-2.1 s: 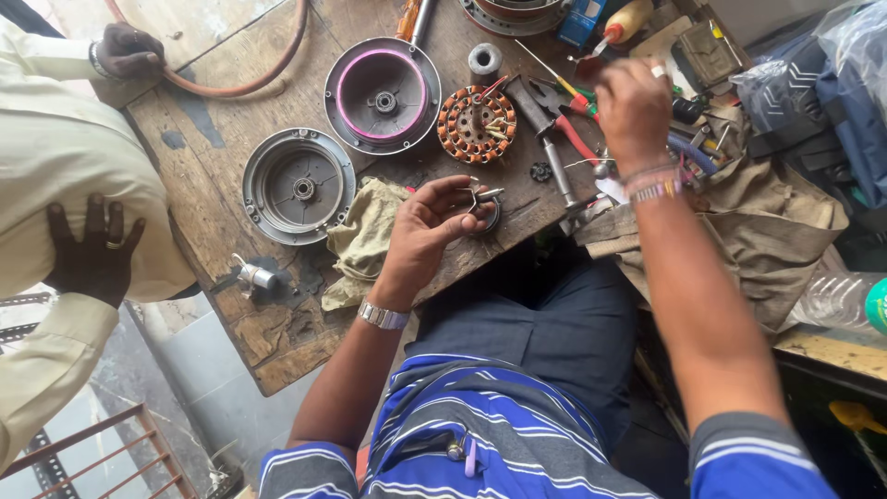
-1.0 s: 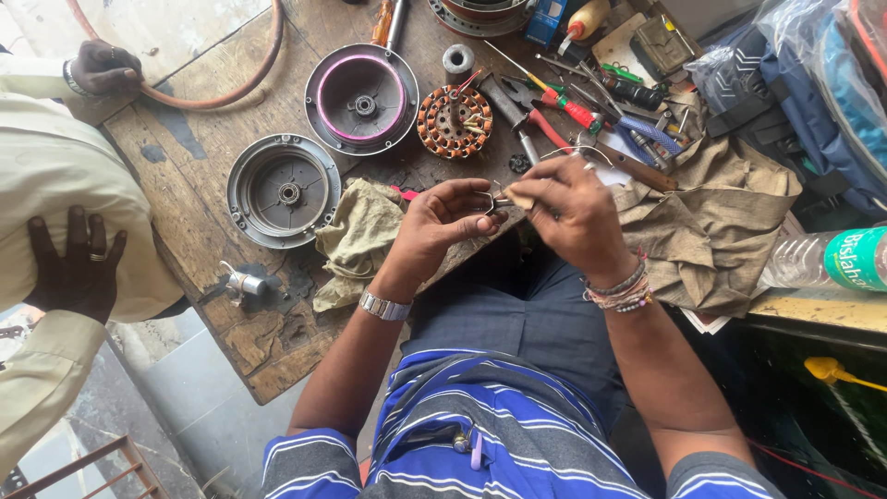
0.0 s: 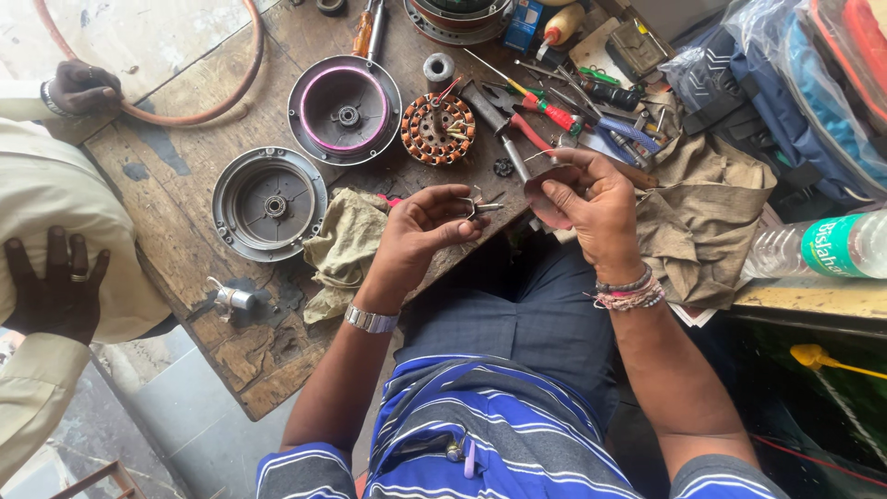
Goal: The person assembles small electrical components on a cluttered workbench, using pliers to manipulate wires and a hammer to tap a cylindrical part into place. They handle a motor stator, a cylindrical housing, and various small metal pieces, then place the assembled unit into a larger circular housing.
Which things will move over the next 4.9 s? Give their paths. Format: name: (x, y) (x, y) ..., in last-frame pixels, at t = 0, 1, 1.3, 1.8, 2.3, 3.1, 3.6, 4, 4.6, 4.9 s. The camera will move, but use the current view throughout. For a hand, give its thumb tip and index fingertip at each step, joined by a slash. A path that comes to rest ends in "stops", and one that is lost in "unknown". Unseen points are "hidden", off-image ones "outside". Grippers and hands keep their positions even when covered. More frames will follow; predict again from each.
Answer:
small metal mixer blade with shaft: (480, 207) (473, 209) (467, 203) (465, 201) (460, 209) (457, 184) (469, 181) (470, 177) (462, 180) (455, 181)
brown sandpaper piece: (552, 197) (508, 229) (502, 220) (481, 200) (476, 225) (475, 205) hidden hidden hidden (475, 209)
left hand: (469, 228)/(470, 190) (459, 225)/(468, 191) (458, 219)/(465, 183) (458, 224)/(463, 182) (451, 217)/(459, 201) (443, 199)/(451, 196) (457, 194)/(463, 203) (457, 187)/(464, 193) (448, 187)/(456, 195) (441, 189)/(450, 195)
right hand: (545, 184)/(552, 154) (513, 233)/(498, 234) (500, 240)/(486, 225) (480, 214)/(482, 198) (474, 223)/(469, 211) (469, 202)/(475, 186) (479, 201)/(480, 186) (484, 193)/(483, 178) (476, 201)/(477, 185) (475, 194)/(469, 183)

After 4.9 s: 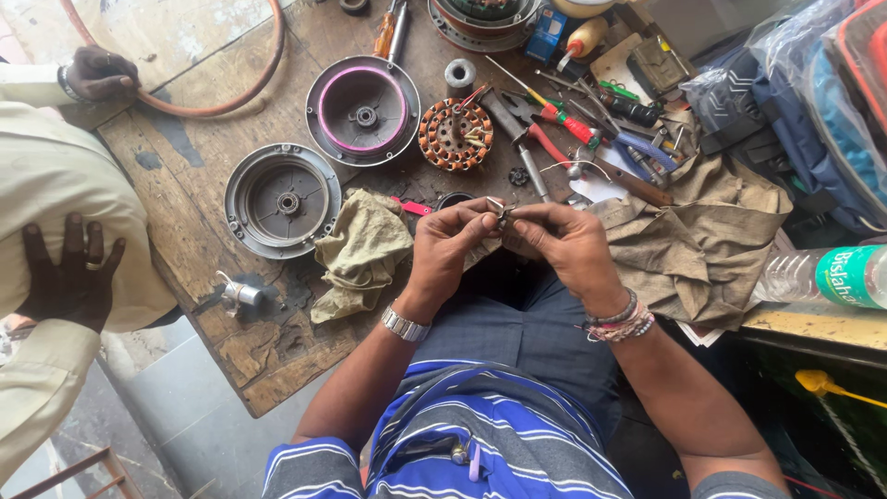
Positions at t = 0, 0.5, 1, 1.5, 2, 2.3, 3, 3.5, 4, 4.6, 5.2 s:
small metal mixer blade with shaft: (500, 211) (500, 215) (502, 215) (499, 218) (498, 213) (497, 211) (503, 217) (507, 235) (512, 225) (554, 258) (460, 189)
brown sandpaper piece: (518, 240) (519, 243) (519, 247) (515, 255) (518, 254) (520, 253) (524, 251) (548, 216) (534, 261) (597, 239) (491, 220)
left hand: (488, 220)/(495, 225) (489, 227)/(493, 237) (491, 230)/(496, 238) (488, 233)/(494, 237) (480, 219)/(490, 217) (480, 215)/(492, 209) (490, 233)/(498, 238) (491, 231)/(500, 234) (502, 240)/(509, 235) (530, 244)/(538, 251) (444, 213)/(449, 207)
right hand: (519, 225)/(513, 213) (514, 233)/(513, 218) (514, 234)/(518, 220) (512, 235)/(512, 222) (520, 238)/(520, 223) (519, 229)/(520, 217) (517, 232)/(518, 220) (516, 259)/(521, 240) (526, 237)/(528, 227) (579, 282)/(581, 268) (479, 190)/(472, 186)

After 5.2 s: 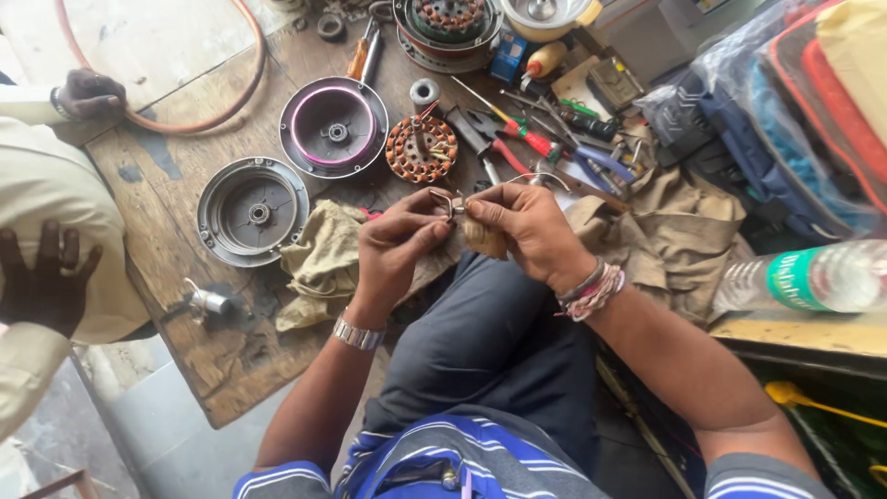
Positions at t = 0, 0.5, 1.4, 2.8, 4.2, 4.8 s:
small metal mixer blade with shaft: (453, 204) (422, 184) (398, 154) (381, 150) (407, 152) (387, 154)
brown sandpaper piece: (484, 234) (453, 210) (403, 171) hidden (561, 148) (561, 148)
black cylindrical cup housing: (435, 225) (435, 225) (435, 225) (435, 225) (435, 225) (410, 224)
left hand: (437, 227)/(442, 222) (405, 185)/(416, 192) (384, 167)/(397, 165) (362, 161)/(370, 155) (397, 175)/(404, 165) (367, 164)/(373, 161)
right hand: (472, 205)/(465, 201) (435, 198)/(428, 184) (413, 157)/(415, 150) (564, 131)/(571, 125) (418, 161)/(423, 155) (415, 246)/(397, 205)

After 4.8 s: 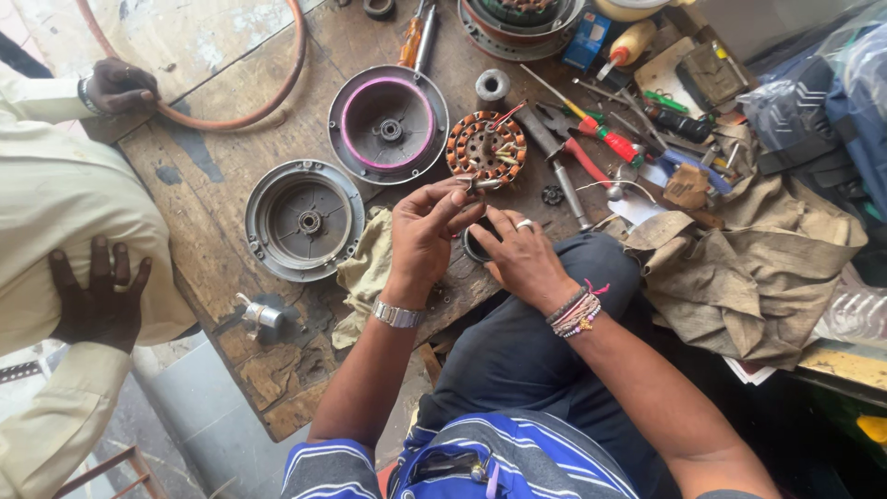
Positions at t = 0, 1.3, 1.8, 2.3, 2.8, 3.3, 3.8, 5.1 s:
small metal mixer blade with shaft: (478, 184) (460, 181) (484, 177) (494, 190) (503, 191) (490, 188) (470, 179) (526, 210)
yellow oil bottle with red nozzle: (631, 43) (642, 56) (581, 166) (589, 208) (600, 223) (671, 102) (598, 100) (598, 100)
black cylindrical cup housing: (480, 243) (519, 229) (519, 229) (519, 229) (519, 229) (519, 229) (519, 229) (531, 207)
left hand: (457, 196)/(462, 191) (439, 193)/(443, 191) (468, 194)/(470, 188) (483, 205)/(485, 199) (486, 207)/(488, 200) (470, 203)/(473, 198) (450, 193)/(454, 189) (525, 229)/(522, 215)
right hand: (487, 268)/(471, 226) (638, 66)/(647, 34) (598, 152)/(586, 120) (573, 172)/(568, 144) (576, 176)/(570, 150) (626, 101)/(660, 50) (517, 224)/(526, 185) (570, 191)/(534, 192)

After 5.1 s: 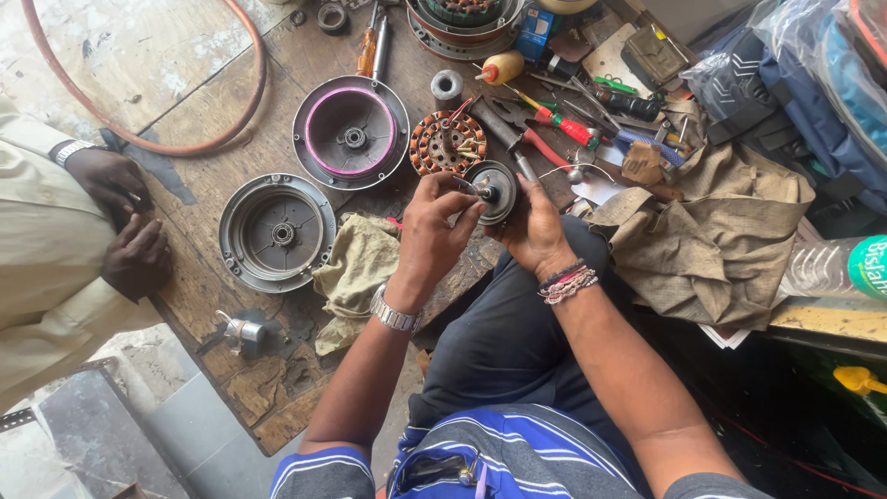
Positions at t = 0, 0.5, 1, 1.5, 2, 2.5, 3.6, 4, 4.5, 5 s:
small metal mixer blade with shaft: (480, 191) (456, 201) (449, 200) (444, 219) (451, 214) hidden hidden hidden hidden hidden
black cylindrical cup housing: (489, 191) (471, 199) (469, 199) (465, 215) (470, 211) (475, 220) (475, 232) (453, 216) (429, 219) (440, 222)
left hand: (481, 209)/(477, 197) (450, 202)/(438, 181) (436, 207)/(437, 187) (433, 223)/(439, 205) (449, 216)/(454, 200) (455, 229)/(461, 208) (449, 238)/(455, 218) (431, 222)/(436, 213) (412, 219)/(418, 203) (427, 221)/(435, 209)
right hand: (525, 172)/(492, 177) (493, 208)/(484, 167) (486, 226)/(484, 167) (482, 238)/(473, 184) (480, 233)/(475, 185) (485, 258)/(485, 193) (474, 268)/(480, 197) (531, 196)/(533, 191) (508, 209)/(495, 189) (503, 202)/(494, 199)

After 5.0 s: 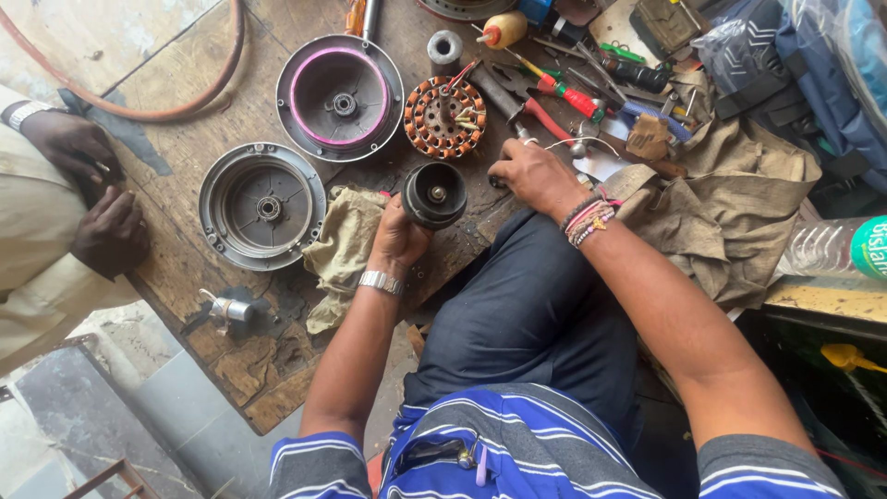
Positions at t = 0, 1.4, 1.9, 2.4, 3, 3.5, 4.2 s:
black cylindrical cup housing: (435, 194) (449, 199) (453, 196) (454, 198) (454, 202) stops
small black toothed coupler: (496, 180) hidden (494, 183) (471, 202) stops
left hand: (422, 192)/(429, 179) (434, 193)/(446, 185) (435, 192)/(445, 185) (438, 194)/(449, 183) stops
right hand: (501, 174)/(491, 170) (463, 204)/(455, 190) (499, 201)/(491, 165) (476, 208)/(471, 179) (476, 205)/(460, 191) (473, 210)/(470, 183) (475, 214)/(471, 182)

